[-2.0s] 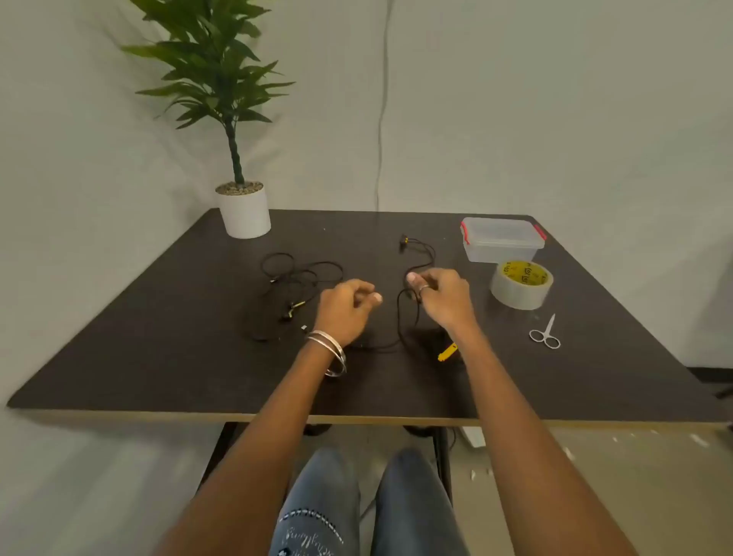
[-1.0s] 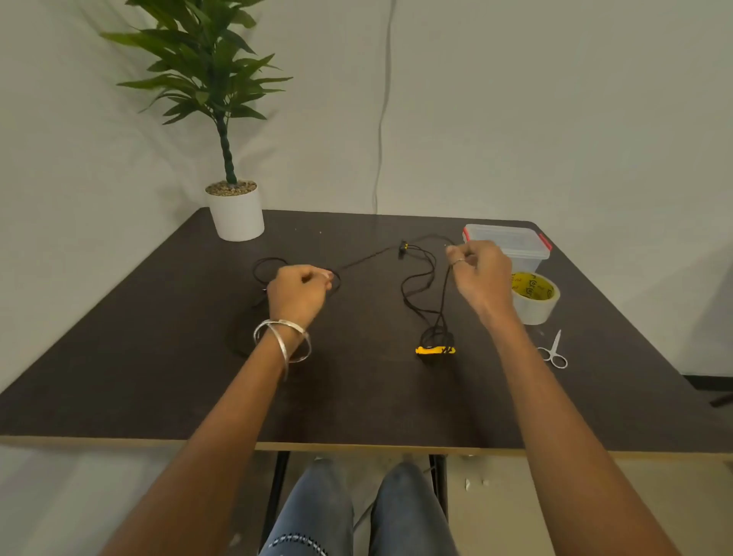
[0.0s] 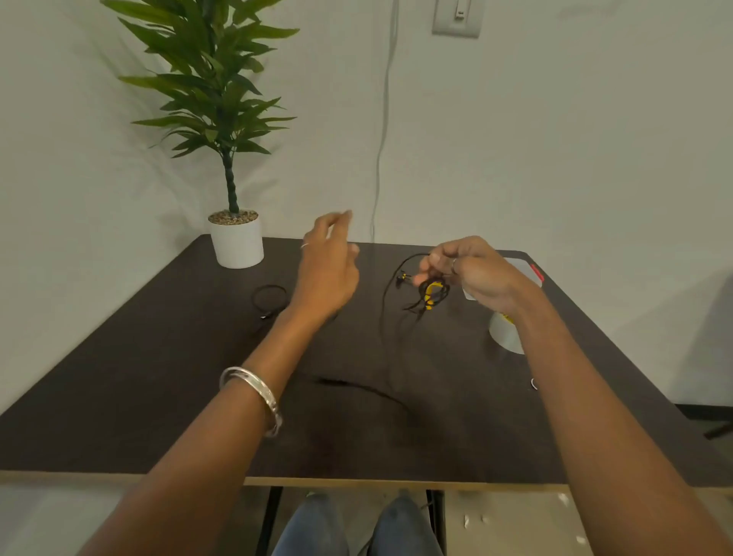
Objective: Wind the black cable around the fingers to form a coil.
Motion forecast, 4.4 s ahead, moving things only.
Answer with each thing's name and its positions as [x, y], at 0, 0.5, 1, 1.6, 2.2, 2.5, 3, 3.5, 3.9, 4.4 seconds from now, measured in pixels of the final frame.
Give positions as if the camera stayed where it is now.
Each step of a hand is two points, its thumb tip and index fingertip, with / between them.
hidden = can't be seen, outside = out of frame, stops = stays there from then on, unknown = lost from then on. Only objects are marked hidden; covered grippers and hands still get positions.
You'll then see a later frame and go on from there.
black earphone cable with yellow tie: [426, 293] [438, 294] [403, 290] [405, 292] [422, 306] [421, 307] [405, 307] [386, 304] [383, 317] [408, 237]
left hand: [348, 247]/[348, 217] [367, 228]/[379, 233] [303, 179]/[314, 177] [296, 178]/[305, 176] [342, 281]/[337, 251] [426, 295]/[417, 289] [383, 255]/[389, 255] [356, 255]/[362, 263] [329, 219]/[333, 226] [282, 207]/[286, 210]
right hand: [429, 259]/[423, 271] [431, 260]/[428, 297] [438, 307]/[428, 312] [395, 277]/[384, 288] [424, 306]/[423, 252] [415, 286]/[424, 216] [415, 294]/[414, 278] [445, 252]/[446, 255] [477, 277]/[468, 271] [499, 220]/[489, 215]

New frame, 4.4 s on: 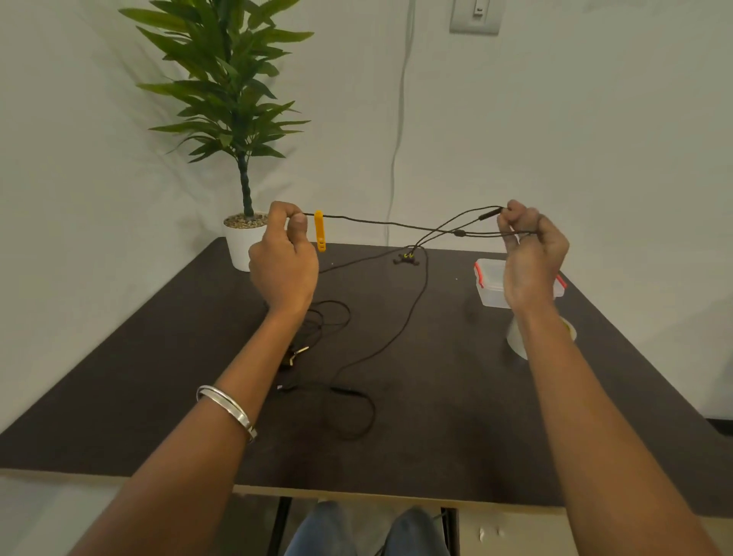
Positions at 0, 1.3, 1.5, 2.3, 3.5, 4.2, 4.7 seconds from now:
black earphone cable with yellow tie: [421, 243] [422, 261] [425, 286] [397, 297] [444, 336] [449, 345] [438, 348]
left hand: [293, 212]/[296, 215] [373, 257]/[377, 262] [412, 284]/[403, 280] [377, 230]/[374, 226] [359, 293]/[366, 308] [366, 275]/[376, 291] [379, 278]/[390, 293]
right hand: [518, 225]/[508, 220] [502, 198]/[474, 219] [507, 196]/[475, 215] [396, 252]/[387, 221] [506, 261]/[496, 265] [482, 240]/[466, 246] [411, 264]/[394, 267]

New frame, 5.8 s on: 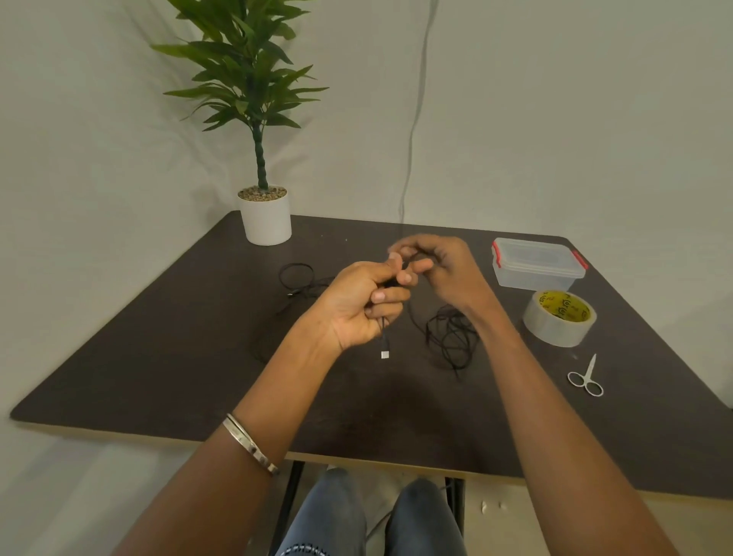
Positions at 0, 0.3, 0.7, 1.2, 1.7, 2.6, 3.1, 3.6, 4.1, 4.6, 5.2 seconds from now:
black earphone cable with yellow tie: [450, 330] [450, 340] [472, 326] [468, 323] [468, 324] [452, 331] [451, 329] [451, 332] [454, 327] [444, 345] [443, 311]
left hand: [401, 261]/[427, 272] [408, 263]/[440, 276] [380, 238]/[403, 244] [363, 244]/[384, 243] [355, 257]/[332, 220] [400, 319]/[405, 280] [380, 291]/[396, 294] [363, 271]/[365, 258] [407, 320]/[429, 293] [396, 255]/[402, 230] [409, 304]/[418, 272]
right hand: [417, 266]/[390, 245] [406, 268]/[400, 272] [407, 289]/[398, 292] [393, 307]/[386, 318] [384, 331]/[378, 346] [426, 263]/[425, 270] [438, 257]/[433, 267] [435, 295]/[429, 306] [457, 229]/[453, 238] [409, 302]/[392, 308] [423, 271]/[423, 268]

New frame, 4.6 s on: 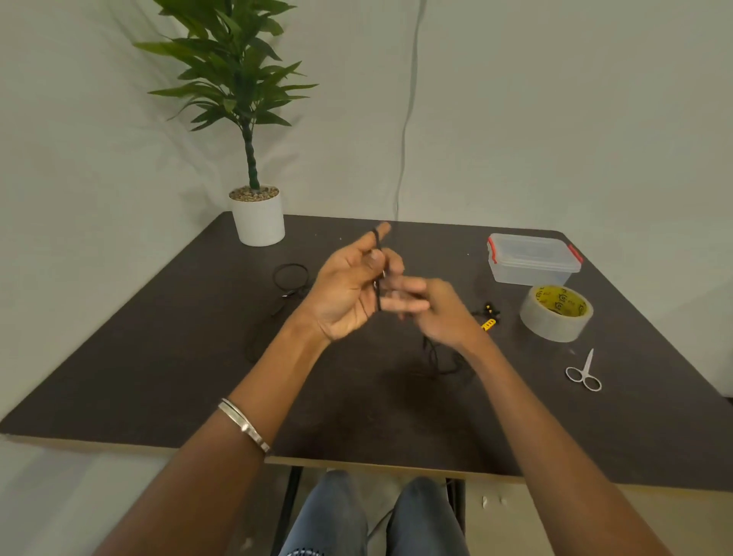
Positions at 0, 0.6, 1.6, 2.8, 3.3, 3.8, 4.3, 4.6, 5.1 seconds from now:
black earphone cable with yellow tie: [441, 344] [439, 310] [438, 297] [379, 291] [374, 310] [402, 320] [422, 305] [416, 288] [393, 268]
left hand: [390, 254]/[396, 228] [405, 303]/[414, 271] [381, 284]/[376, 244] [392, 239]/[417, 211] [370, 217]/[387, 178] [343, 230]/[340, 199] [409, 318]/[433, 307] [405, 301]/[434, 281] [371, 257]/[401, 240]
right hand: [405, 301]/[388, 307] [418, 269]/[418, 267] [430, 263]/[419, 268] [376, 280]/[371, 235] [365, 274]/[351, 281] [392, 308]/[383, 316] [432, 265]/[420, 252] [454, 270]/[436, 249] [458, 246]/[450, 265]

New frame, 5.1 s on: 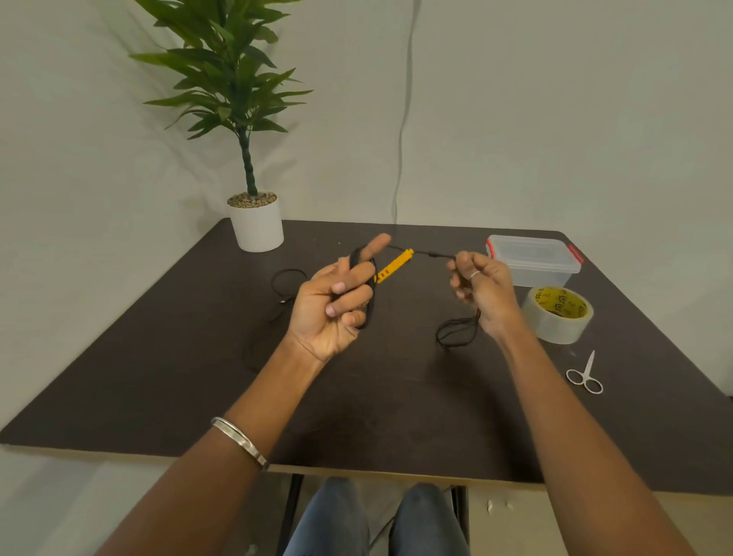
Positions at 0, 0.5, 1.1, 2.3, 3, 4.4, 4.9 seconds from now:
black earphone cable with yellow tie: [389, 273] [369, 272] [419, 325] [395, 334] [407, 340] [414, 345] [418, 351]
left hand: [365, 263]/[395, 245] [368, 237]/[377, 230] [435, 324]/[454, 298] [406, 330]/[427, 320] [405, 303]/[403, 323] [401, 325]/[396, 350] [405, 319]/[401, 346]
right hand: [455, 250]/[447, 268] [393, 346]/[390, 356] [438, 256]/[436, 248] [417, 308]/[411, 302] [415, 298]/[396, 306] [425, 342]/[410, 347] [413, 319]/[408, 314]

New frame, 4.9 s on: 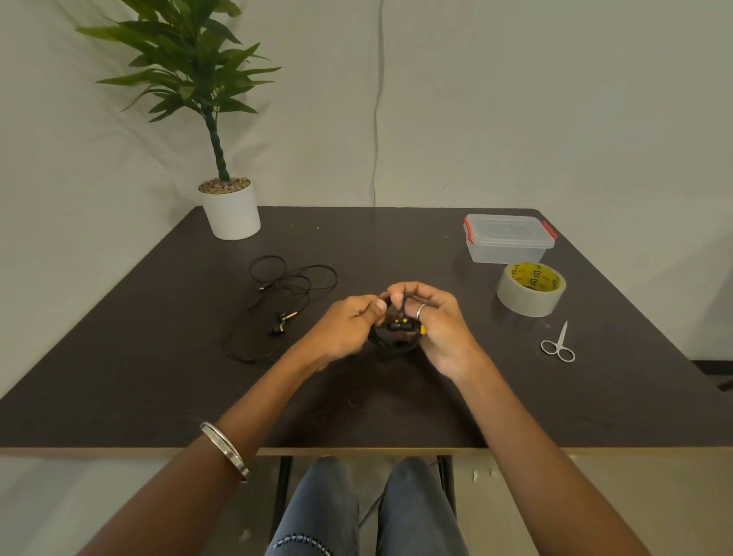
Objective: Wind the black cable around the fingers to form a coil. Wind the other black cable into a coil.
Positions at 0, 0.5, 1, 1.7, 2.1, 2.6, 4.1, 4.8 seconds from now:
black earphone cable with yellow tie: [396, 329] [381, 326] [379, 324] [400, 323] [416, 321] [415, 322] [385, 326] [385, 326]
black earphone cable with gold earbuds: [278, 298] [278, 298] [278, 298] [278, 298] [278, 298] [278, 298] [279, 290] [262, 285]
left hand: [382, 299]/[380, 325] [375, 296]/[370, 320] [373, 295]/[363, 319] [389, 293]/[388, 317] [402, 302]/[402, 300] [382, 293]/[384, 296] [266, 258]/[273, 281] [251, 219]/[259, 237]
right hand: [391, 298]/[385, 294] [400, 297]/[388, 296] [407, 287]/[407, 284] [406, 311]/[406, 299] [425, 306]/[426, 300] [466, 282]/[446, 287] [297, 312]/[295, 265] [322, 196]/[320, 210]

